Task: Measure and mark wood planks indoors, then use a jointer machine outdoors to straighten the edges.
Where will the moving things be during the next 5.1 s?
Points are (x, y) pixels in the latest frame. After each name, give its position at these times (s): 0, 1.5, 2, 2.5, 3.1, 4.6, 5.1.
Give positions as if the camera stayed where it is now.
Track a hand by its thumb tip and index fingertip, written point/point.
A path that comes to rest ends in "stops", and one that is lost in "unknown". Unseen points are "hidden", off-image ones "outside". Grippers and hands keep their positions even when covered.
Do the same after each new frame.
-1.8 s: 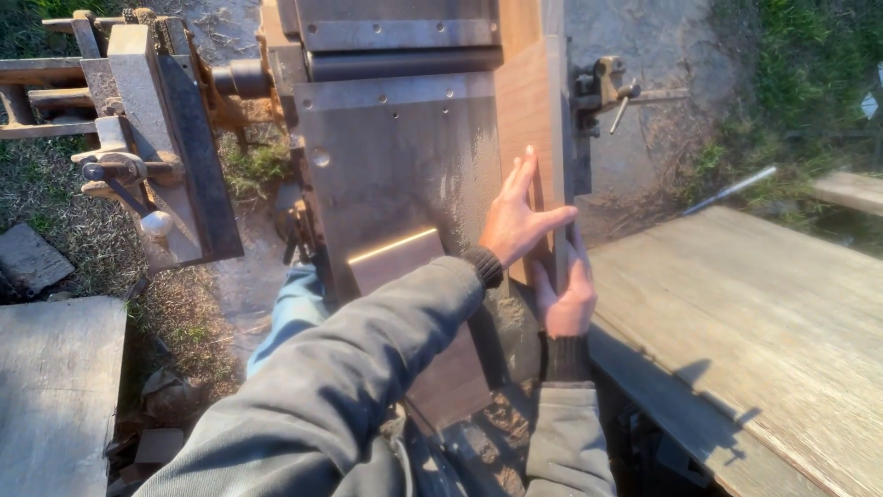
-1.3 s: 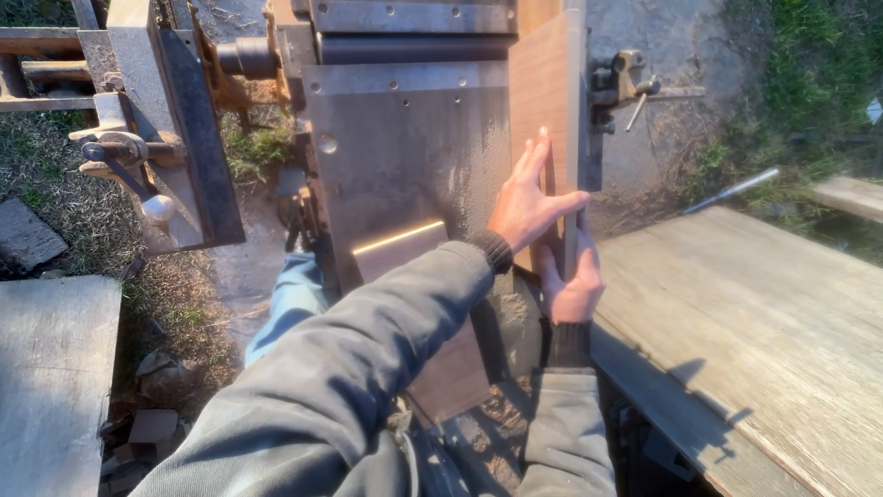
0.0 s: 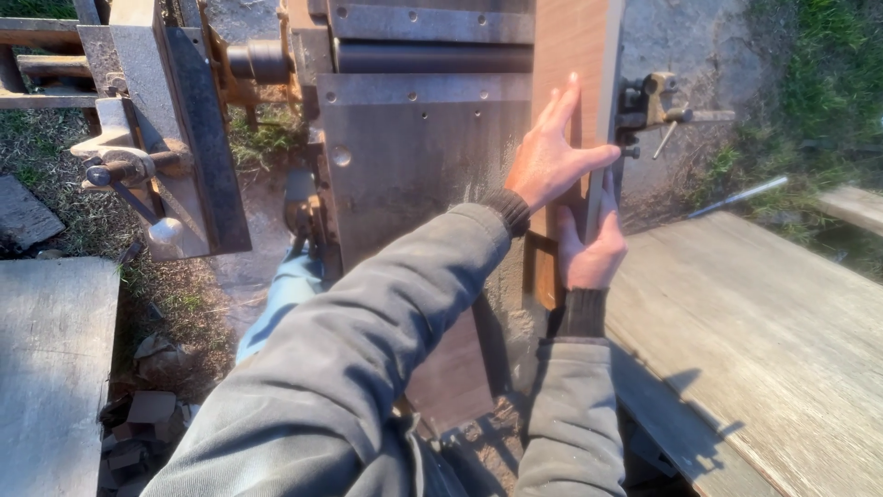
short reddish-brown wood plank: (574, 90) (588, 22) outside outside outside outside (459, 479)
short reddish-brown wood plank: (444, 352) (444, 352) (444, 352) (444, 352) (444, 352) (430, 329) (432, 287)
left hand: (617, 155)/(569, 73) outside unknown
right hand: (564, 209)/(601, 179) (589, 48)/(617, 21) (593, 17)/outside (591, 2)/outside outside outside (481, 457)/(486, 461)

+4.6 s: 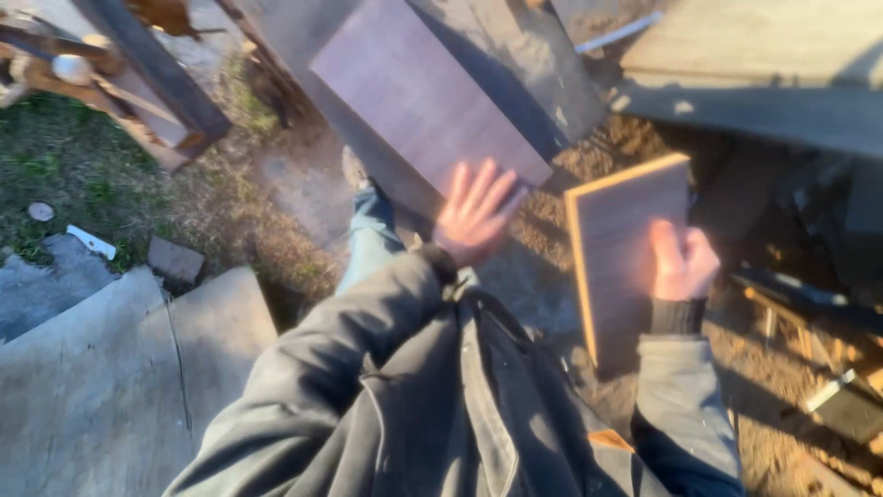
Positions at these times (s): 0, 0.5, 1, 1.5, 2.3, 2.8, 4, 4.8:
short reddish-brown wood plank: (628, 255) (532, 243) (545, 238) (543, 229) (529, 270) (552, 269) (25, 312) (6, 299)
short reddish-brown wood plank: (425, 108) (398, 53) (396, 68) (389, 63) (396, 71) (435, 110) (425, 109) (425, 109)
left hand: (513, 245)/(522, 193) (462, 180)/(474, 142) (445, 196)/(465, 178) (436, 184)/(462, 174) (378, 128)/(463, 72) (454, 168)/(478, 66) (44, 360)/(41, 342) (17, 344)/(16, 331)
right hand: (660, 223)/(659, 236) (543, 207)/(561, 217) (530, 198)/(556, 199) (529, 190)/(552, 205) (509, 248)/(532, 239) (585, 233)/(596, 231) (358, 100)/(371, 107) (375, 75)/(392, 66)

